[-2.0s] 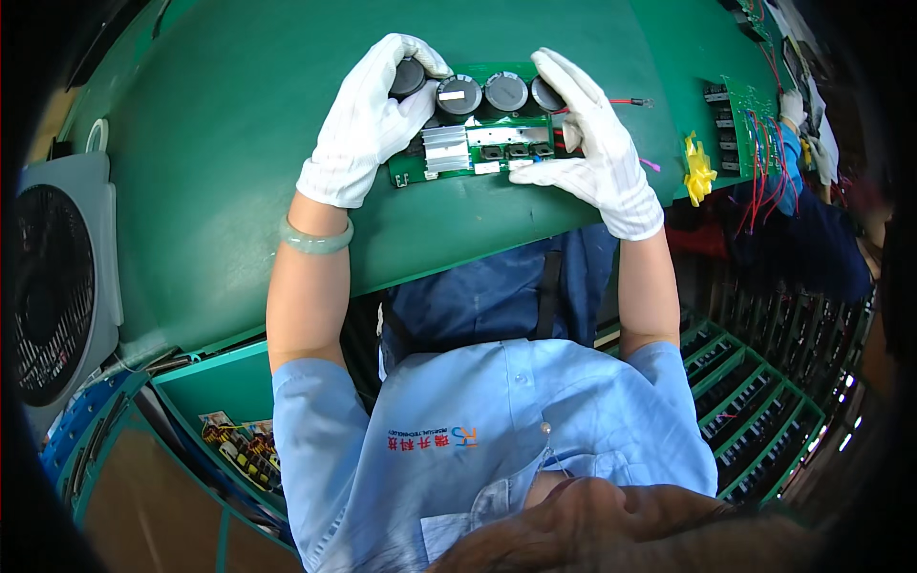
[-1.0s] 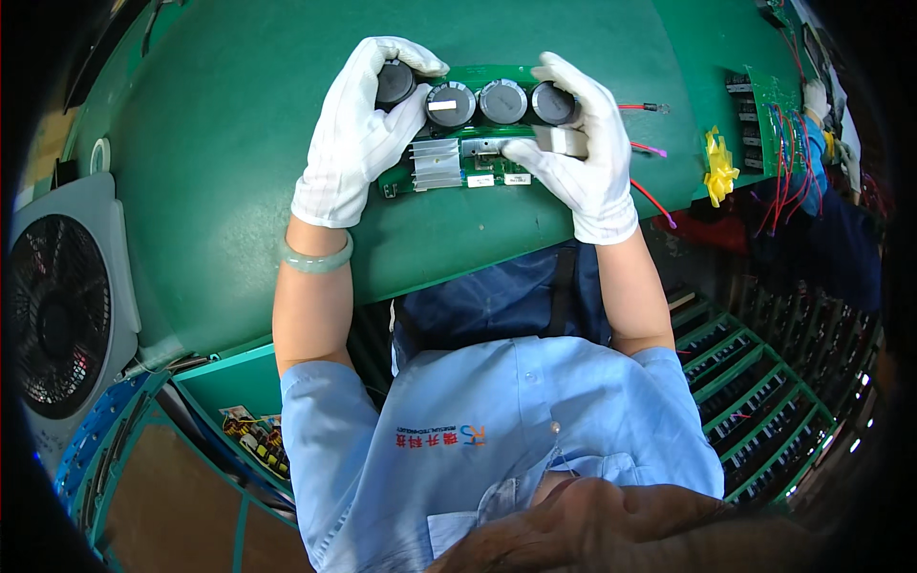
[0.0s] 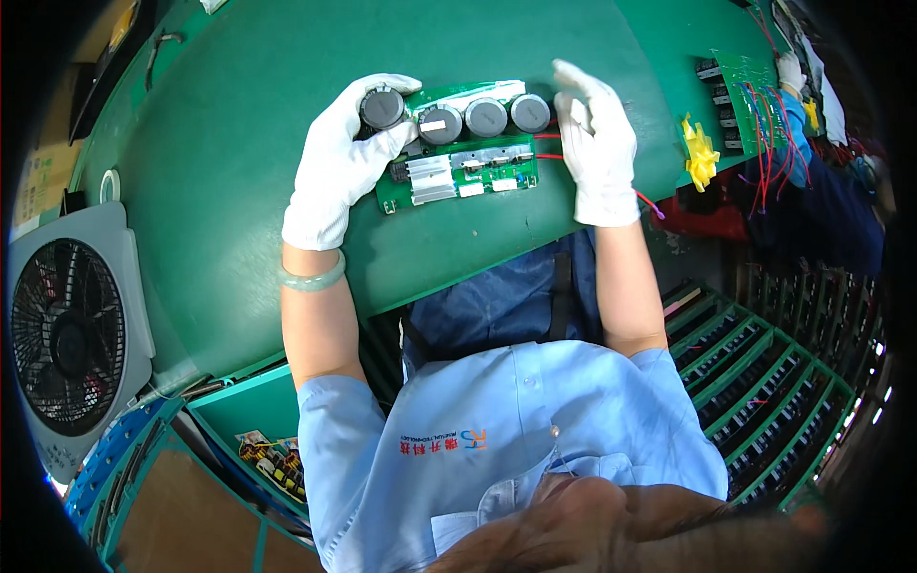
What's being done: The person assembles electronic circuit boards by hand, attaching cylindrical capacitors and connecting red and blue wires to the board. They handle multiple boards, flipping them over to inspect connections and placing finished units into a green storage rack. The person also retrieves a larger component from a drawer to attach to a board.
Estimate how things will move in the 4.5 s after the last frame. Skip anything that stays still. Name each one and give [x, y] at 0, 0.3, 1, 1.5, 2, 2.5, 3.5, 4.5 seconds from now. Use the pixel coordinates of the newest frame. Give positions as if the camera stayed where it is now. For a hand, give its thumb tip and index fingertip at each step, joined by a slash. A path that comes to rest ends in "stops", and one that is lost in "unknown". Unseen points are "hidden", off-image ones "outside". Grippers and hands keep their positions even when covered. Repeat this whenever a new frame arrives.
green circuit board with capacitors and wires: [458, 143] [460, 141] [540, 76] [537, 110] [532, 109] [533, 100] [617, 129] [633, 123]
small flat metal tool: [577, 112] [580, 152] [681, 115] [641, 200] [630, 146] hidden hidden hidden
left hand: [417, 128]/[408, 90] [414, 128]/[405, 88] [423, 110]/[460, 82] [453, 135]/[454, 80] [482, 144]/[462, 95] [472, 133]/[456, 87] [417, 82]/[392, 45] [533, 219]/[552, 155]
right hand: [561, 99]/[564, 71] [572, 163]/[578, 129] [636, 86]/[640, 73] [609, 213]/[616, 168] [581, 149]/[617, 92] [585, 136]/[621, 81] [658, 172]/[690, 149] [649, 179]/[657, 158]

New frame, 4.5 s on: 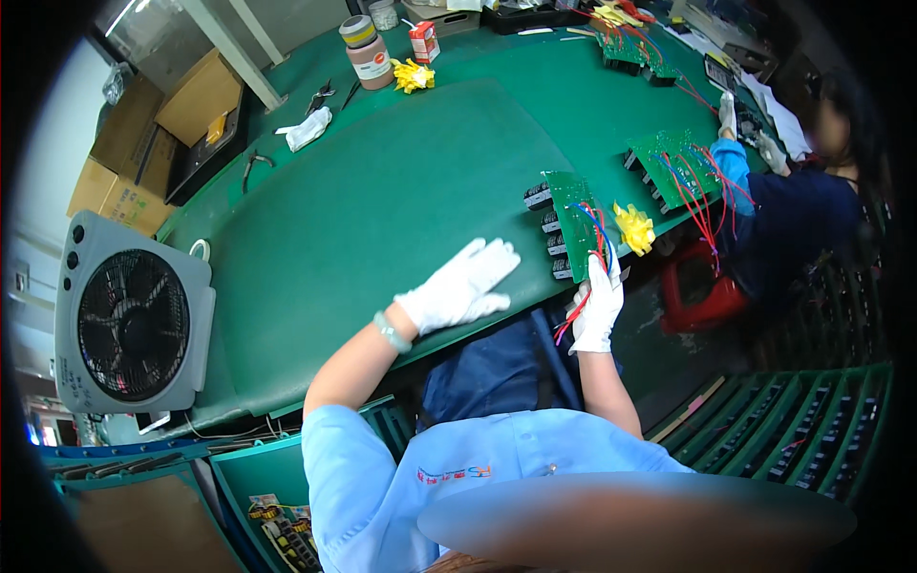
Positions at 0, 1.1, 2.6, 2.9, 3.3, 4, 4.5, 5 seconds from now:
green circuit board with capacitors and wires: [573, 223] [562, 223] [492, 306] [492, 308] [493, 310] [493, 309] [497, 304] [499, 297]
small flat metal tool: hidden hidden [567, 325] [568, 327] [569, 327] [570, 326] [598, 326] [589, 321]
left hand: [505, 307]/[514, 259] [491, 350]/[477, 357] [425, 292]/[440, 279] [427, 298]/[440, 281] [427, 301]/[440, 283] [427, 294]/[439, 280] [433, 280]/[434, 275] [428, 278]/[432, 277]
right hand: [592, 260]/[603, 245] [588, 261]/[598, 246] [538, 331]/[556, 322] [537, 333]/[556, 325] [538, 332]/[556, 326] [538, 333]/[554, 324] [565, 324]/[574, 300] [586, 306]/[582, 286]

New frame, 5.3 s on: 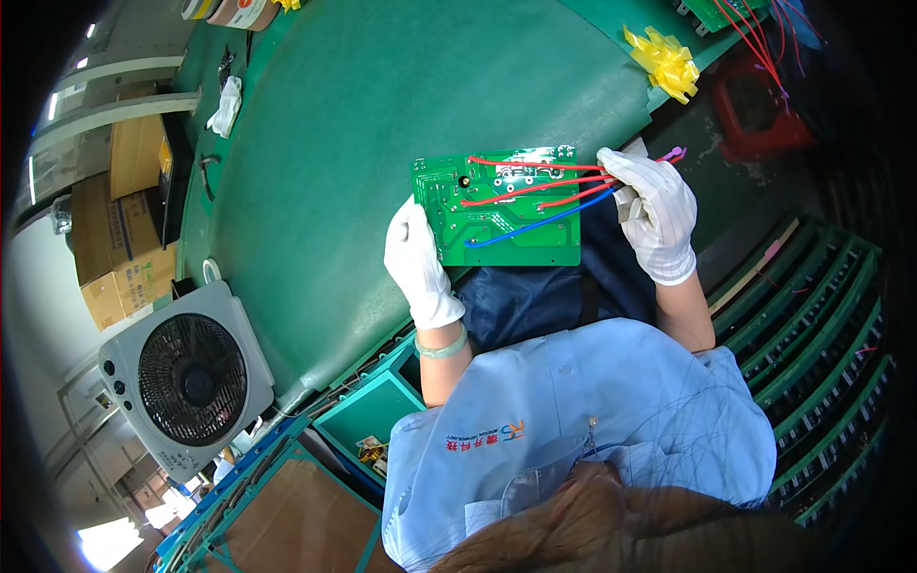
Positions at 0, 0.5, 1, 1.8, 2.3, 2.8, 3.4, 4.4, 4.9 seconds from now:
green circuit board with capacitors and wires: [499, 208] [500, 209] [498, 207] [500, 217] [502, 224] [496, 216] [475, 150] outside outside
small flat metal tool: [629, 208] [669, 221] [648, 234] [620, 250] [612, 243] [602, 253] hidden hidden hidden
left hand: [414, 208]/[416, 194] [409, 207]/[416, 197] [413, 207]/[416, 195] [415, 235]/[421, 217] [418, 247]/[419, 225] [404, 221]/[415, 208] [367, 220]/[373, 182] [383, 210]/[394, 179] [382, 199]/[393, 168]
right hand: [625, 183]/[612, 159] [635, 206]/[646, 163] [582, 242]/[555, 208] [579, 261]/[602, 244] [576, 267]/[582, 221] [565, 262]/[562, 205] [525, 206]/[522, 171] [614, 17]/[631, 25] [628, 94]/[654, 60]

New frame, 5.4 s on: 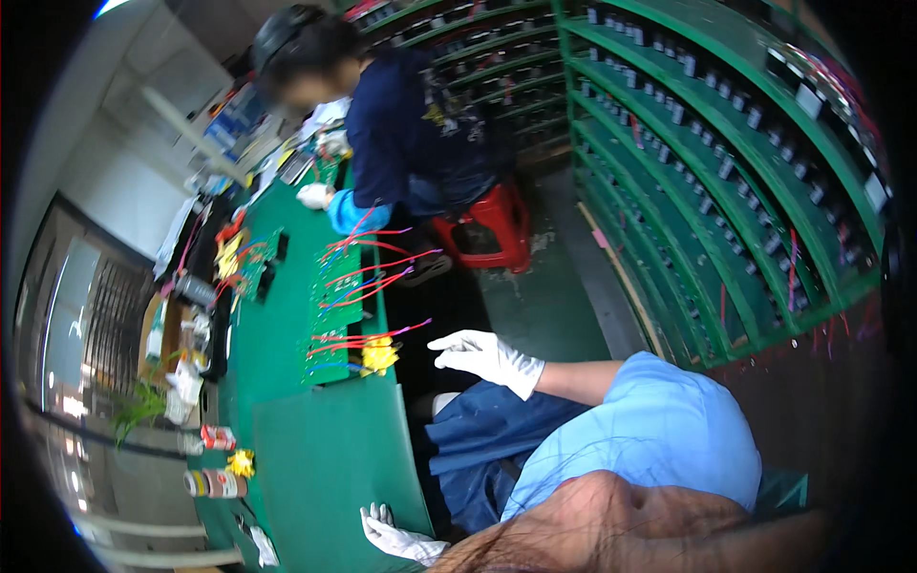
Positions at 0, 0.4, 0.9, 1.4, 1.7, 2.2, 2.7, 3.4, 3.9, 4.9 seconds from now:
green circuit board with capacitors and wires: hidden [805, 80] [798, 73] [793, 68] [795, 59] [527, 69] [346, 520] [387, 503] [391, 506] [397, 509]
strip of yellow tape: hidden hidden hidden hidden hidden hidden [352, 520] [391, 523] [393, 527] [395, 532]
left hand: [365, 518]/[363, 507] [371, 503]/[360, 497] [372, 492]/[361, 483] [372, 493]/[366, 485] [371, 492]/[368, 484] [364, 495]/[365, 482] [341, 533]/[336, 524] [352, 528]/[355, 518] [355, 533]/[357, 524] [360, 540]/[358, 532]
right hand: [447, 359]/[433, 346] [532, 252]/[518, 235] [735, 38]/[727, 22] [811, 60]/[813, 61] unknown

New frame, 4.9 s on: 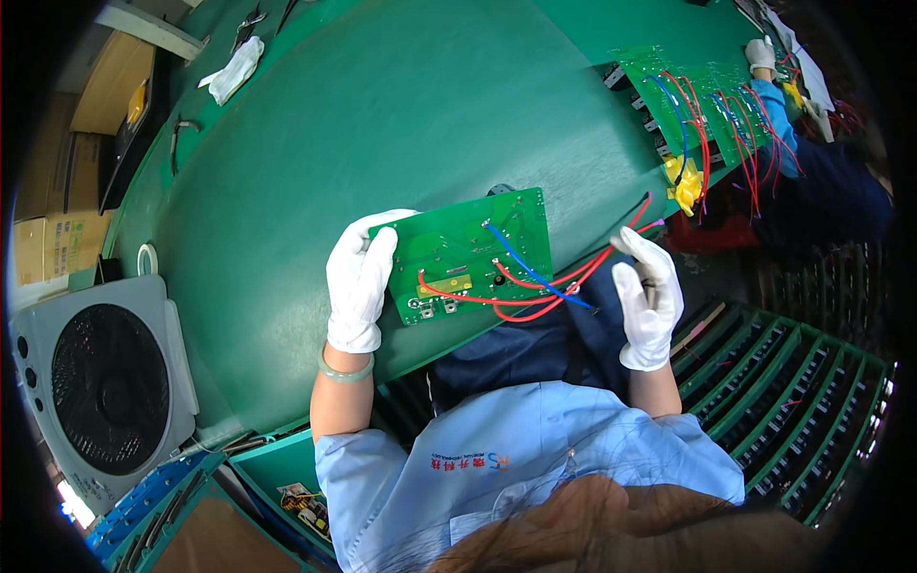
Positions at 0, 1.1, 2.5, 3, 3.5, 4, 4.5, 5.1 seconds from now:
green circuit board with capacitors and wires: [467, 255] [462, 252] [321, 200] [336, 188] [331, 250] [339, 201] [459, 189] [461, 200]
small flat metal tool: [646, 286] [579, 312] [635, 280] [587, 309] [643, 301] [604, 311] [550, 226] hidden
strip of yellow tape: [444, 285] [441, 280] [314, 227] [335, 215] [310, 281] [347, 222] [473, 166] [483, 177]
left hand: [388, 231]/[397, 216] [387, 225]/[399, 210] [257, 222]/[262, 205] [273, 209]/[272, 195] [267, 230]/[268, 209] [287, 222]/[285, 196] [414, 291]/[429, 276] [416, 234]/[379, 173]
right hand: [617, 269]/[625, 239] [573, 307]/[563, 294] [613, 268]/[626, 235] [568, 312]/[567, 273] [634, 298]/[634, 279] [578, 306]/[578, 275] [526, 246]/[555, 185] [529, 239]/[538, 200]

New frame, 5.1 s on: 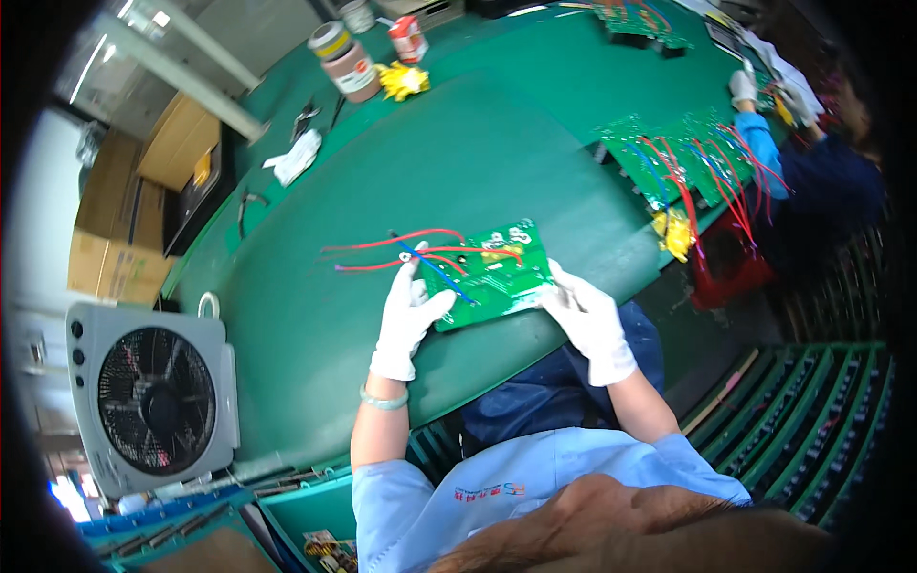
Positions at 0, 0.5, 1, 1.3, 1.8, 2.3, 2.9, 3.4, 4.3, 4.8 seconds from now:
green circuit board with capacitors and wires: [484, 274] [490, 301] [503, 306] [503, 308] [495, 313] stops
strip of yellow tape: [502, 254] [511, 267] [520, 280] [521, 284] [515, 293] [517, 294] [519, 295] [520, 299] [508, 272] [629, 247]
left hand: [448, 302]/[419, 254] [468, 303]/[455, 262] [469, 303]/[455, 278] [468, 306]/[456, 275] [466, 307]/[457, 272] [466, 304]/[461, 273] [466, 306]/[460, 275] [468, 308]/[462, 273] [470, 307]/[465, 273] [465, 309]/[457, 273]
right hand: [542, 303]/[549, 269] [514, 287]/[490, 259] [602, 269]/[590, 282] [595, 292]/[581, 314] [578, 319]/[564, 274] [559, 306]/[565, 290] [561, 310]/[568, 297] [569, 317]/[575, 302] [564, 284]/[526, 255] [644, 281]/[642, 248]

